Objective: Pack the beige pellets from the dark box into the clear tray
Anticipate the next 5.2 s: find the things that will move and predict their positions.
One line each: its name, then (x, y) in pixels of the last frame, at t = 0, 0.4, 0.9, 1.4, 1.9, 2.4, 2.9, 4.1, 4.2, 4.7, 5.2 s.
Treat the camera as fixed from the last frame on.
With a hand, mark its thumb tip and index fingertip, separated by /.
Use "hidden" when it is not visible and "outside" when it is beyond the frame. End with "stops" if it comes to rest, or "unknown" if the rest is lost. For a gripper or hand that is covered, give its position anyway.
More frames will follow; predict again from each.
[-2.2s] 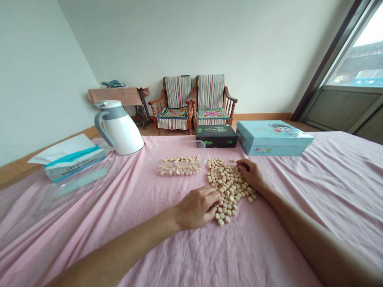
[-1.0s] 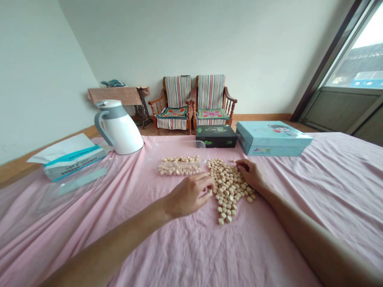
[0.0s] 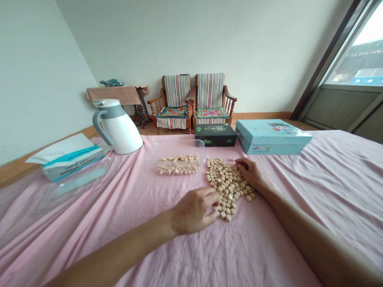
left hand: (216, 210)/(217, 210) (190, 153)/(191, 152) (215, 201)/(220, 200) (202, 169)/(203, 170) (207, 178)/(210, 179) (213, 193)/(215, 194) (196, 164)/(198, 161) (203, 169)/(207, 167) (211, 181)/(216, 181) (211, 188)/(213, 192) (200, 165)/(205, 164)

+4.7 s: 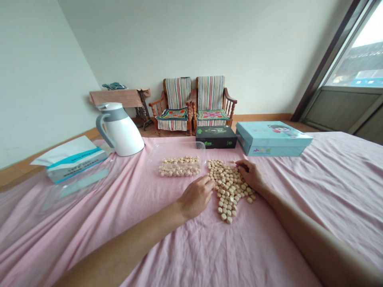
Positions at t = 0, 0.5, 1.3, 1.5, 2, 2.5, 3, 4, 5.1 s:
left hand: (212, 190)/(214, 193) (201, 167)/(205, 166) (195, 159)/(196, 155) (199, 166)/(202, 162) (205, 184)/(210, 184) (209, 185)/(212, 182) (205, 172)/(206, 170) (221, 214)/(222, 215) (218, 199)/(221, 200)

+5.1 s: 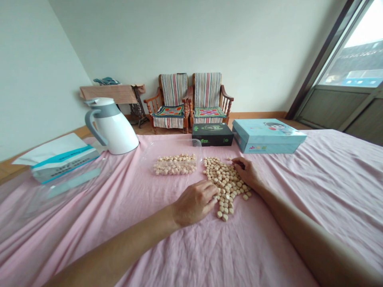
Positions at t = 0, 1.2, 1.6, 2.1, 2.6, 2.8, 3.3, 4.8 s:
clear plastic tray: (174, 159) (174, 159) (174, 159) (174, 159) (174, 159) (172, 162) (165, 172) (165, 168)
left hand: (214, 197)/(217, 198) (209, 171)/(211, 170) (195, 165)/(199, 163) (209, 186)/(212, 187) (182, 168)/(184, 159) (175, 167)/(176, 165) (165, 180)/(170, 180) (163, 179)/(168, 172)
right hand: (235, 165)/(231, 162) (235, 165)/(231, 162) (235, 165)/(232, 162) (235, 165)/(231, 162) (234, 160)/(229, 160) (231, 160)/(225, 160) (219, 165)/(214, 164) (204, 166)/(204, 169)

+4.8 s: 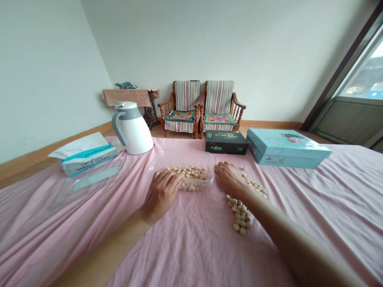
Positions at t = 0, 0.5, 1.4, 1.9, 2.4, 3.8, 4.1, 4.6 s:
left hand: (180, 182)/(185, 176) (180, 183)/(185, 178) (168, 173)/(172, 166) (165, 171)/(171, 170) (164, 171)/(170, 172) (168, 170)/(172, 174) (173, 167)/(172, 175) (172, 168)/(174, 167)
right hand: (219, 173)/(218, 176) (220, 156)/(216, 153) (219, 162)/(216, 161) (221, 170)/(218, 172) (224, 164)/(220, 164) (227, 157)/(221, 154) (221, 168)/(218, 167) (221, 152)/(216, 149)

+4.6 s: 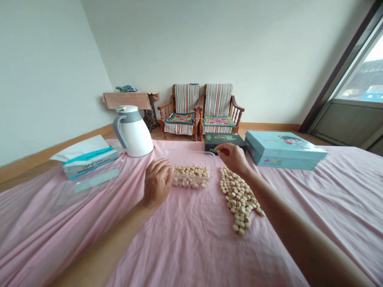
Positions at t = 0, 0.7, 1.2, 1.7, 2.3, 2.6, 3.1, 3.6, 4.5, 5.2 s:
pile of beige pellets: (239, 198) (239, 198) (239, 198) (239, 198) (239, 198) (239, 198) (239, 198) (239, 198) (242, 192) (241, 189)
left hand: (172, 171)/(175, 169) (163, 166)/(168, 163) (163, 167)/(169, 165) stops
right hand: (220, 154)/(215, 151) (242, 167)/(237, 166) (223, 157)/(218, 157) (221, 170)/(219, 170) (227, 162)/(225, 160) (211, 160)/(210, 157) (227, 154)/(221, 153) unknown

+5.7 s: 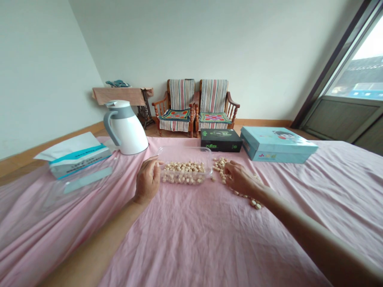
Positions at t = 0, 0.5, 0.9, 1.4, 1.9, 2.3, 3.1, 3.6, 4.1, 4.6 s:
right hand: (229, 174)/(226, 175) (221, 159)/(219, 160) (216, 178)/(215, 178) (214, 158)/(209, 153) (213, 178)/(213, 180) (217, 158)/(212, 154) (222, 164)/(220, 163) (217, 172)/(214, 176) (220, 157)/(216, 155) (218, 170)/(209, 164)

